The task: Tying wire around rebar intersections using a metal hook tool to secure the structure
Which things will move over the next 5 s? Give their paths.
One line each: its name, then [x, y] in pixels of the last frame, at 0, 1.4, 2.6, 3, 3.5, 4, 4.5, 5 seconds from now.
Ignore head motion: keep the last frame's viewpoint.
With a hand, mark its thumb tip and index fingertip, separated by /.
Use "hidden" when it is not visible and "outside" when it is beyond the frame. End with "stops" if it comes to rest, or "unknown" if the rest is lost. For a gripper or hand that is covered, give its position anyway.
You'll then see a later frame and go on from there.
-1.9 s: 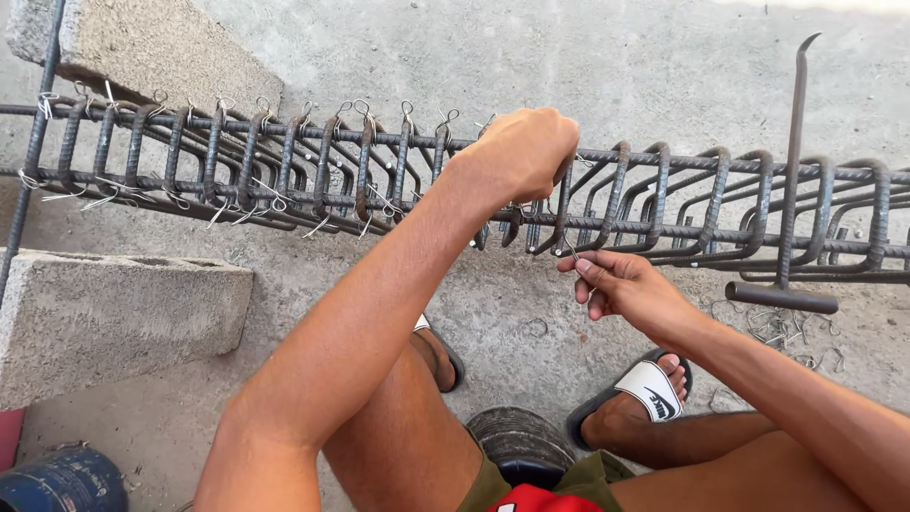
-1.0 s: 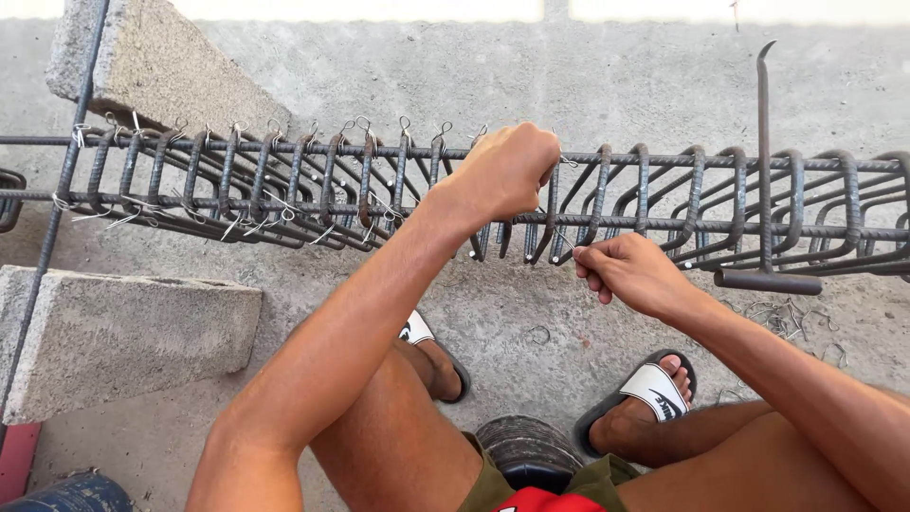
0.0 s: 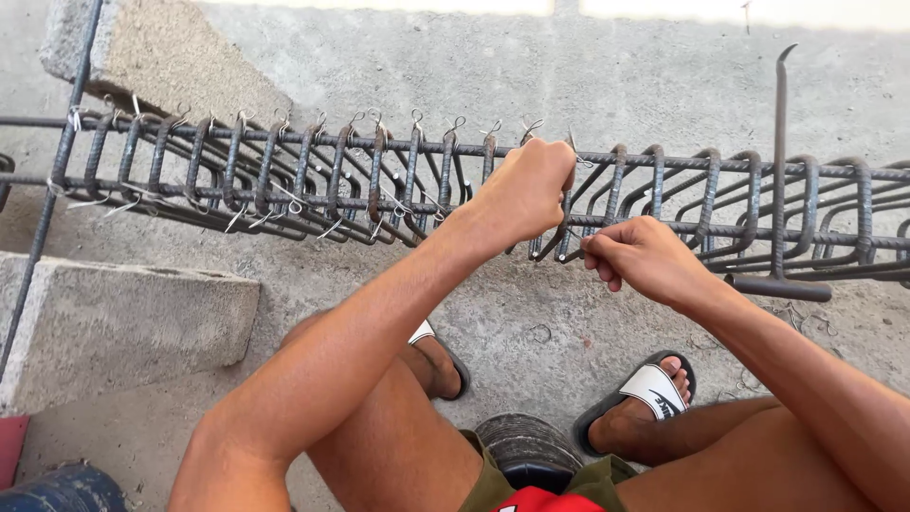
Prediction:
T-handled metal hook tool: [779, 185] [779, 185] [786, 180] [747, 333] [655, 329] [624, 321] [620, 320] [616, 319]
left hand: [560, 197]/[557, 198] [570, 227]/[549, 218] [545, 197]/[543, 203] [557, 207]/[554, 200] [593, 212]/[587, 187] [577, 178]/[578, 175] [571, 190]/[563, 196] [588, 193]/[573, 189]
right hand: [588, 248]/[591, 275] [633, 207]/[639, 251] [774, 224]/[799, 210] [800, 387]/[778, 350] [709, 449]/[702, 346] [650, 386]/[674, 344] [621, 399]/[665, 344] [623, 401]/[659, 343]

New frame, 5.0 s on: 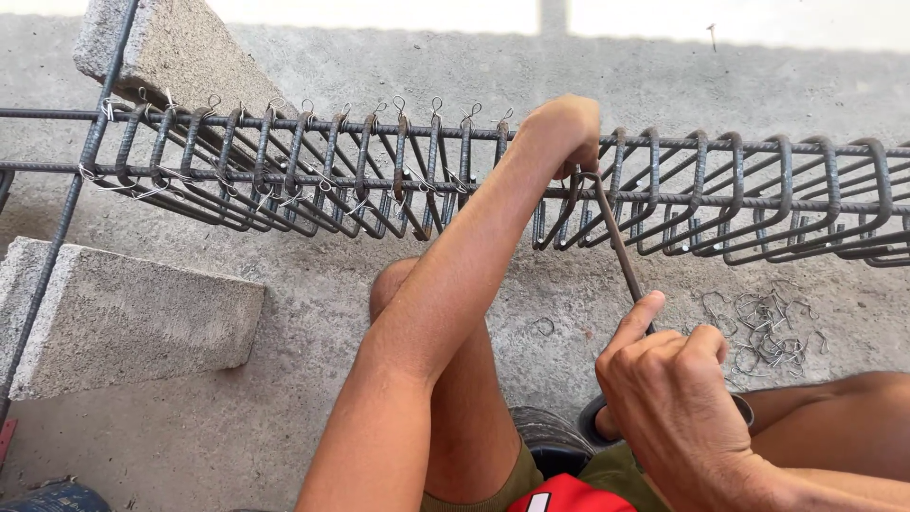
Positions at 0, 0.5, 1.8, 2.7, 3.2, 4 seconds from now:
left hand: [590, 177]/[575, 173] [583, 171]/[573, 169] [576, 164]/[576, 180] [586, 192]/[564, 176] [551, 189]/[549, 189] [569, 184]/[566, 186]
right hand: [637, 355]/[669, 296] [639, 349]/[665, 291] [641, 334]/[660, 291] [703, 358]/[670, 296] [665, 370]/[659, 308] [671, 372]/[675, 321]

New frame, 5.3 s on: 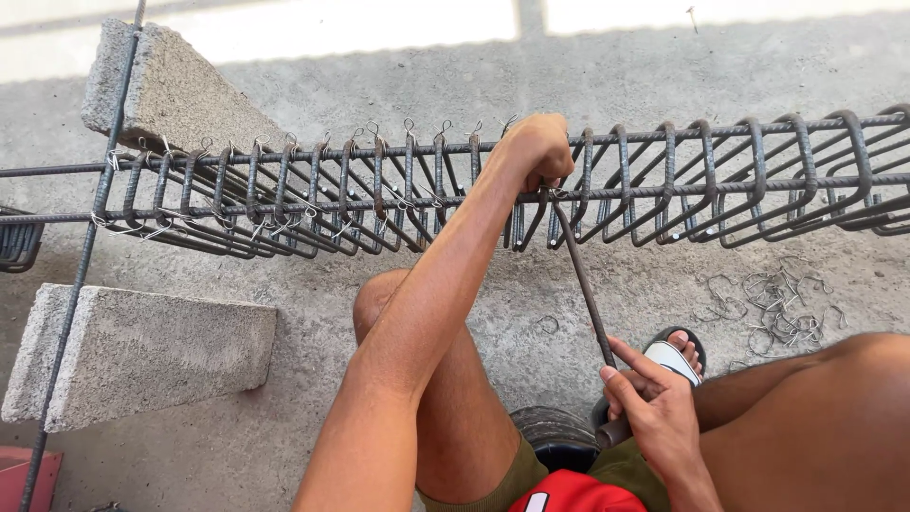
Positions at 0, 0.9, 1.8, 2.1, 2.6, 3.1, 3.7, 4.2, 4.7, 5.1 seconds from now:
T-handled metal hook tool: [590, 302] [593, 308] [587, 311] [587, 311] [630, 294] [622, 281] [603, 288] [598, 294] [622, 286] [618, 284]
left hand: [546, 182]/[550, 182] [539, 166]/[544, 167] [553, 193]/[547, 181] [550, 193]/[540, 179] [549, 183]/[541, 170] [538, 170]/[538, 175] [554, 172]/[549, 172] [551, 172]/[544, 168] [551, 164]/[534, 170] [595, 187]/[540, 169]
right hand: [608, 379]/[608, 344] [626, 370]/[616, 340] [625, 370]/[611, 339] [623, 369]/[611, 339] [664, 359]/[662, 319] [666, 351]/[662, 313] [634, 362]/[630, 321] [633, 371]/[623, 337] [656, 355]/[649, 321] [656, 355]/[654, 317]

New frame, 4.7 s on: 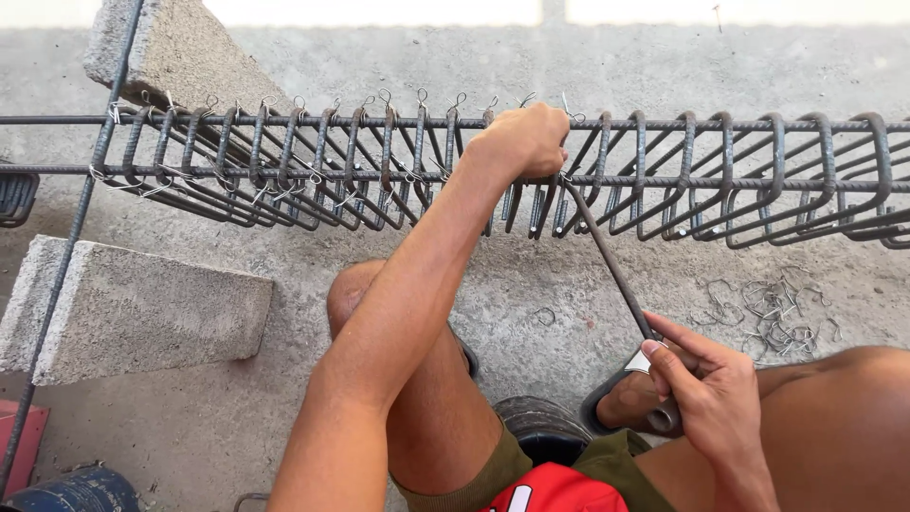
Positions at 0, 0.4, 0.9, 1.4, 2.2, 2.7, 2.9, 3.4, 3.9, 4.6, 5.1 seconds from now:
T-handled metal hook tool: [621, 282] [617, 279] [608, 296] [588, 301] [570, 277] [560, 272] [554, 272] [556, 267] [555, 253] [541, 191] [542, 189]
left hand: [557, 154]/[540, 159] [600, 180]/[546, 159] [555, 191]/[556, 164] [573, 197]/[553, 161] [568, 169]/[544, 146] [549, 162]/[542, 158] [546, 159]/[543, 158] [558, 154]/[558, 158] [561, 114]/[545, 120] [538, 88]/[528, 92] [531, 78]/[521, 84]
right hand: [651, 352]/[646, 318] [650, 352]/[651, 315] [646, 366]/[641, 333] [623, 371]/[618, 338] [586, 344]/[588, 312] [568, 337]/[572, 305] [559, 339]/[566, 305] [556, 337]/[569, 302] [556, 327]/[567, 291] [532, 254]/[544, 226] [533, 254]/[545, 228]

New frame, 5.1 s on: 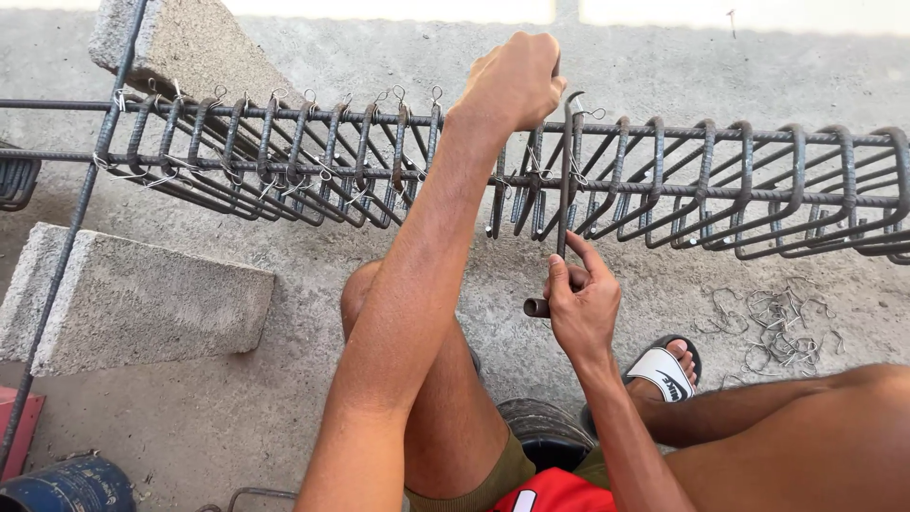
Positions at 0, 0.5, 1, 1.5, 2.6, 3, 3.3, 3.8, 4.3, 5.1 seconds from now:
T-handled metal hook tool: [564, 196] [519, 191] [518, 189] [516, 191] [516, 185] [555, 193] [558, 203] [560, 208] [566, 208] [527, 199]
left hand: [558, 83]/[547, 89] [535, 73]/[527, 78] [534, 69]/[526, 74] [538, 70]/[530, 75] [534, 75]/[525, 81] [532, 74]/[525, 82] [531, 78]/[523, 89] [535, 78]/[524, 90] [529, 78]/[522, 88] [532, 77]/[523, 83]
right hand: [553, 263]/[566, 236] [511, 250]/[524, 222] [509, 249]/[520, 224] [508, 251]/[519, 226] [507, 248]/[519, 221] [540, 264]/[553, 236] [547, 272]/[561, 244] [552, 277]/[565, 246] [557, 280]/[571, 249] [521, 266]/[533, 238]

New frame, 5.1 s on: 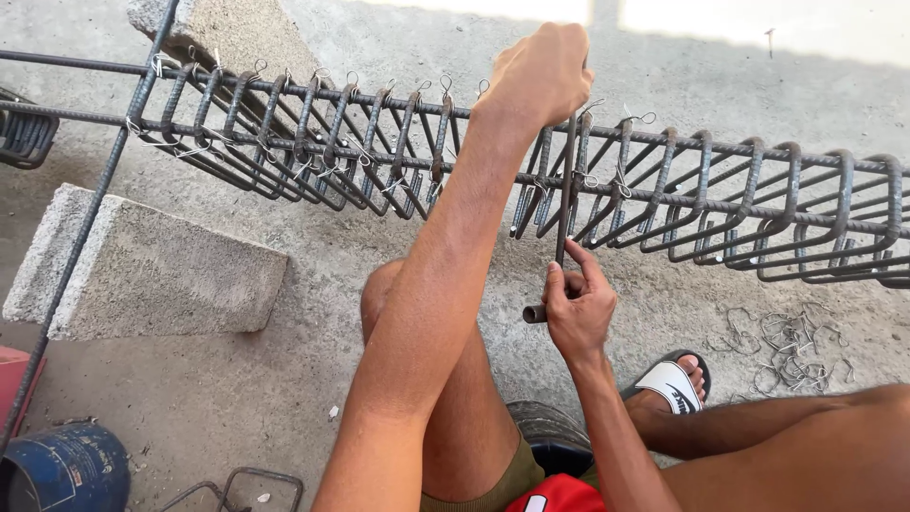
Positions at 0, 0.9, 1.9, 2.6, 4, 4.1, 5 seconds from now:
T-handled metal hook tool: [564, 202] [616, 195] [609, 210] [609, 220] outside outside [837, 248]
left hand: [583, 77]/[572, 83] [573, 77]/[566, 84] [570, 82]/[547, 89] [487, 176]/[461, 184] [736, 381]/[766, 370] [720, 381]/[743, 365] [608, 393]/[614, 396]
right hand: [552, 269]/[566, 242] [589, 272]/[606, 244] [590, 283]/[606, 256] [596, 281]/[607, 258] outside outside [868, 318]/[868, 282]

